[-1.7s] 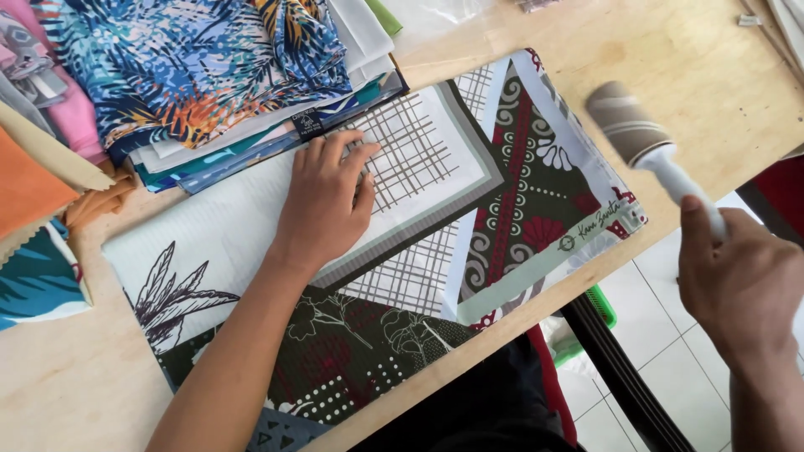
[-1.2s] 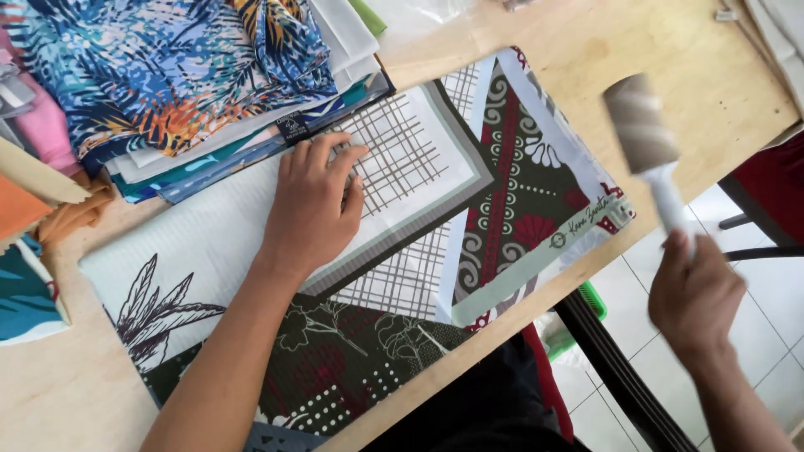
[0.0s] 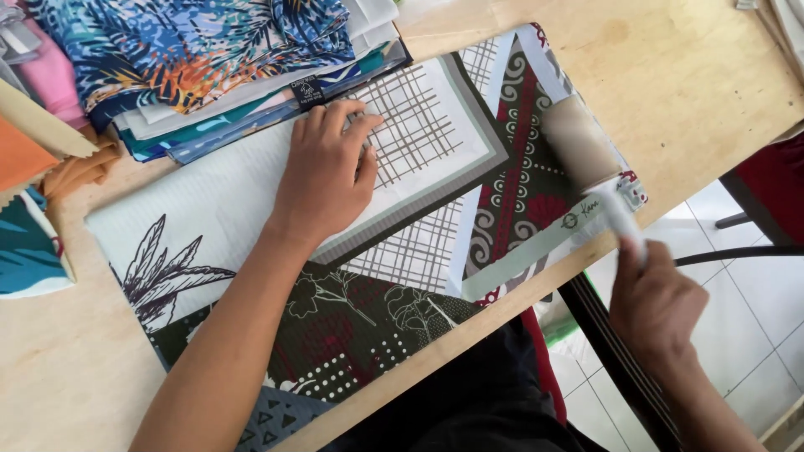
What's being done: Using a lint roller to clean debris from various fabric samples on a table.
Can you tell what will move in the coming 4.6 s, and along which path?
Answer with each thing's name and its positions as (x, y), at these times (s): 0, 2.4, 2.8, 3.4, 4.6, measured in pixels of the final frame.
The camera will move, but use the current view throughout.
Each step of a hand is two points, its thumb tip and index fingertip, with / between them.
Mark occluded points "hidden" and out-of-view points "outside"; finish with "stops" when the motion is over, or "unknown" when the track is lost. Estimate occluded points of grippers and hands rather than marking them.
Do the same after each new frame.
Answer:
lint roller with white handle: (598, 178) hidden hidden (657, 216) hidden

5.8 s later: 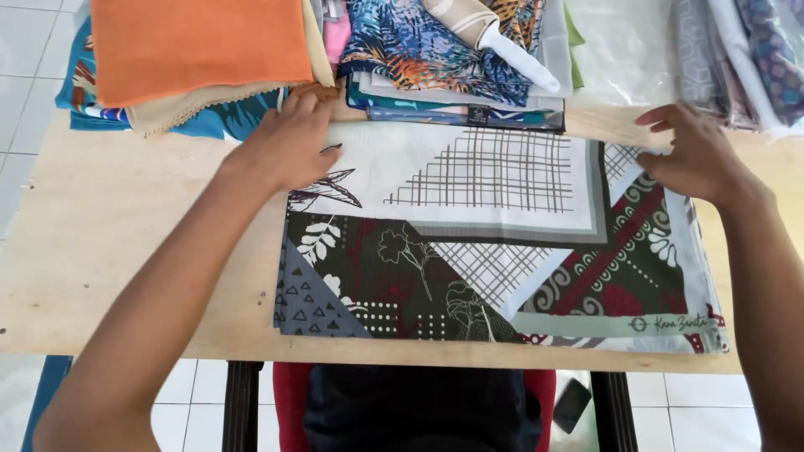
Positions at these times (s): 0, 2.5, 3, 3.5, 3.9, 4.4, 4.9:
lint roller with white handle: (484, 35) (484, 35) (484, 35) (412, 129) (370, 184) (352, 253) (352, 221)
folded green and white patterned scarf: (496, 235) (486, 230) (473, 220) stops
left hand: (344, 149)/(339, 105) (258, 316)/(277, 304) (320, 129)/(341, 118) (319, 130)/(336, 113) (317, 131)/(331, 112) (321, 130)/(338, 116) (322, 131)/(338, 116)

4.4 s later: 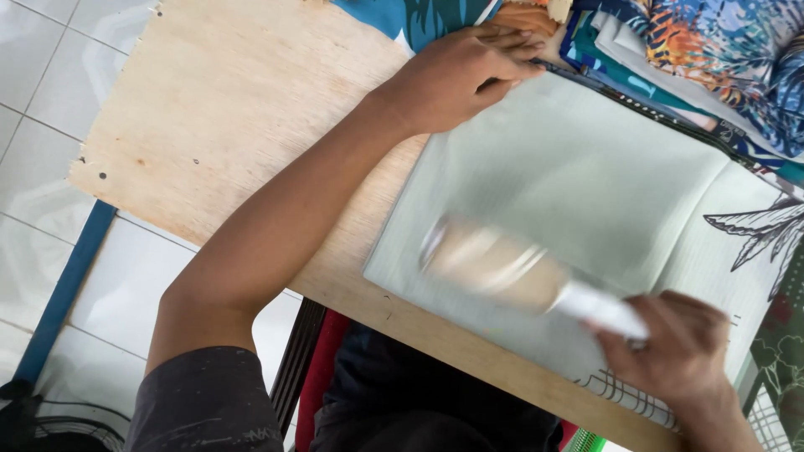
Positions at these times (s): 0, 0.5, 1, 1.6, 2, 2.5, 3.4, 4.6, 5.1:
lint roller with white handle: (538, 286) (552, 246) (542, 256) (529, 331) (564, 316) (512, 266) (438, 345) (469, 285) (481, 308)
right hand: (596, 315)/(615, 323) (591, 302)/(626, 320) (582, 304)/(627, 332) (580, 339)/(636, 333) (617, 356)/(666, 346) (547, 308)/(591, 311) (508, 358)/(540, 340) (536, 330)/(580, 336) (549, 342)/(593, 343)

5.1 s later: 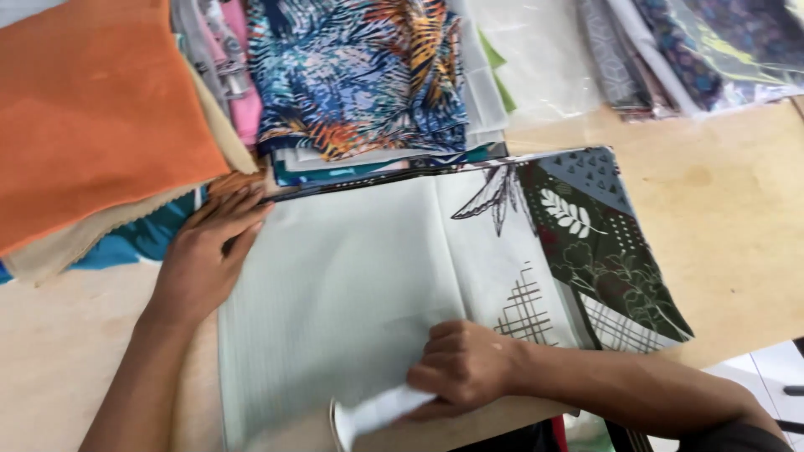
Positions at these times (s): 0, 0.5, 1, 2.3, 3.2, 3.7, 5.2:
lint roller with white handle: (337, 424) (411, 416) (414, 405) hidden hidden hidden (338, 376)
right hand: (398, 412)/(436, 381) (421, 427)/(435, 393) (416, 415)/(439, 385) (431, 403)/(444, 392) (430, 418)/(441, 397) (432, 421)/(449, 400) (410, 393)/(440, 363)

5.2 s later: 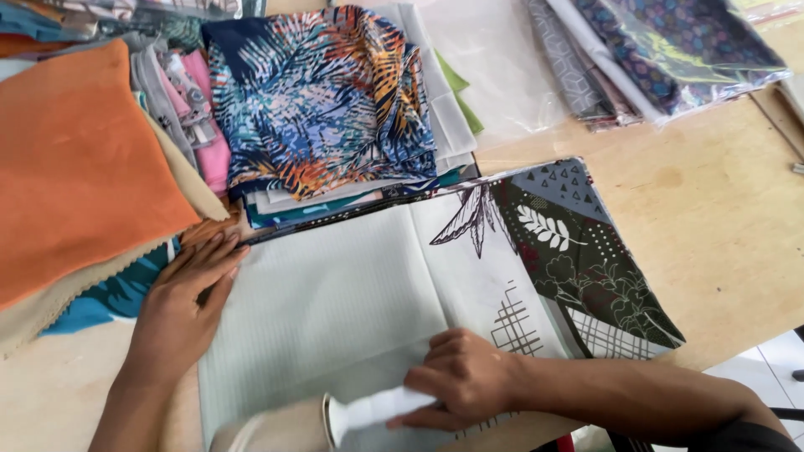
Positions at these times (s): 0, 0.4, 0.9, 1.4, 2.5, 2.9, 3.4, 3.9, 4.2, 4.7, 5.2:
lint roller with white handle: (322, 423) (323, 432) (316, 426) (318, 400) outside (317, 417) (318, 426) (318, 439) (318, 448) (311, 432) (313, 404)
right hand: (397, 434)/(426, 397) (397, 434)/(428, 398) (390, 432)/(423, 399) (389, 420)/(418, 392) outside/(423, 415) (387, 425)/(415, 398) (388, 428)/(416, 398) (391, 436)/(420, 405) (389, 445)/(410, 406) (385, 435)/(414, 403) (386, 417)/(415, 387)

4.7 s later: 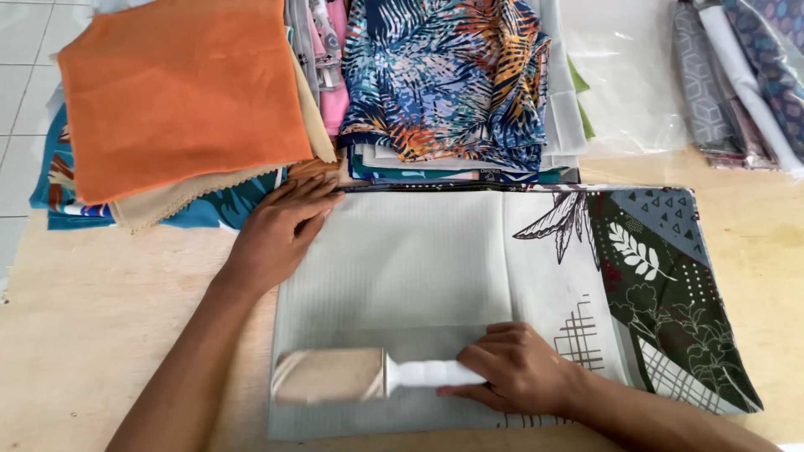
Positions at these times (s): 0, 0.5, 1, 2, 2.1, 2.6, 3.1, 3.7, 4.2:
lint roller with white handle: (372, 374) (378, 350) (377, 364) (375, 368) (377, 417) (442, 420) (386, 331) (390, 372) (408, 392)
right hand: (440, 399)/(472, 378) (444, 383)/(476, 364) (444, 390)/(483, 374) (441, 395)/(472, 379) (445, 423)/(472, 394) (453, 434)/(479, 401) (458, 358)/(441, 327) (443, 394)/(449, 363) (449, 409)/(463, 386)

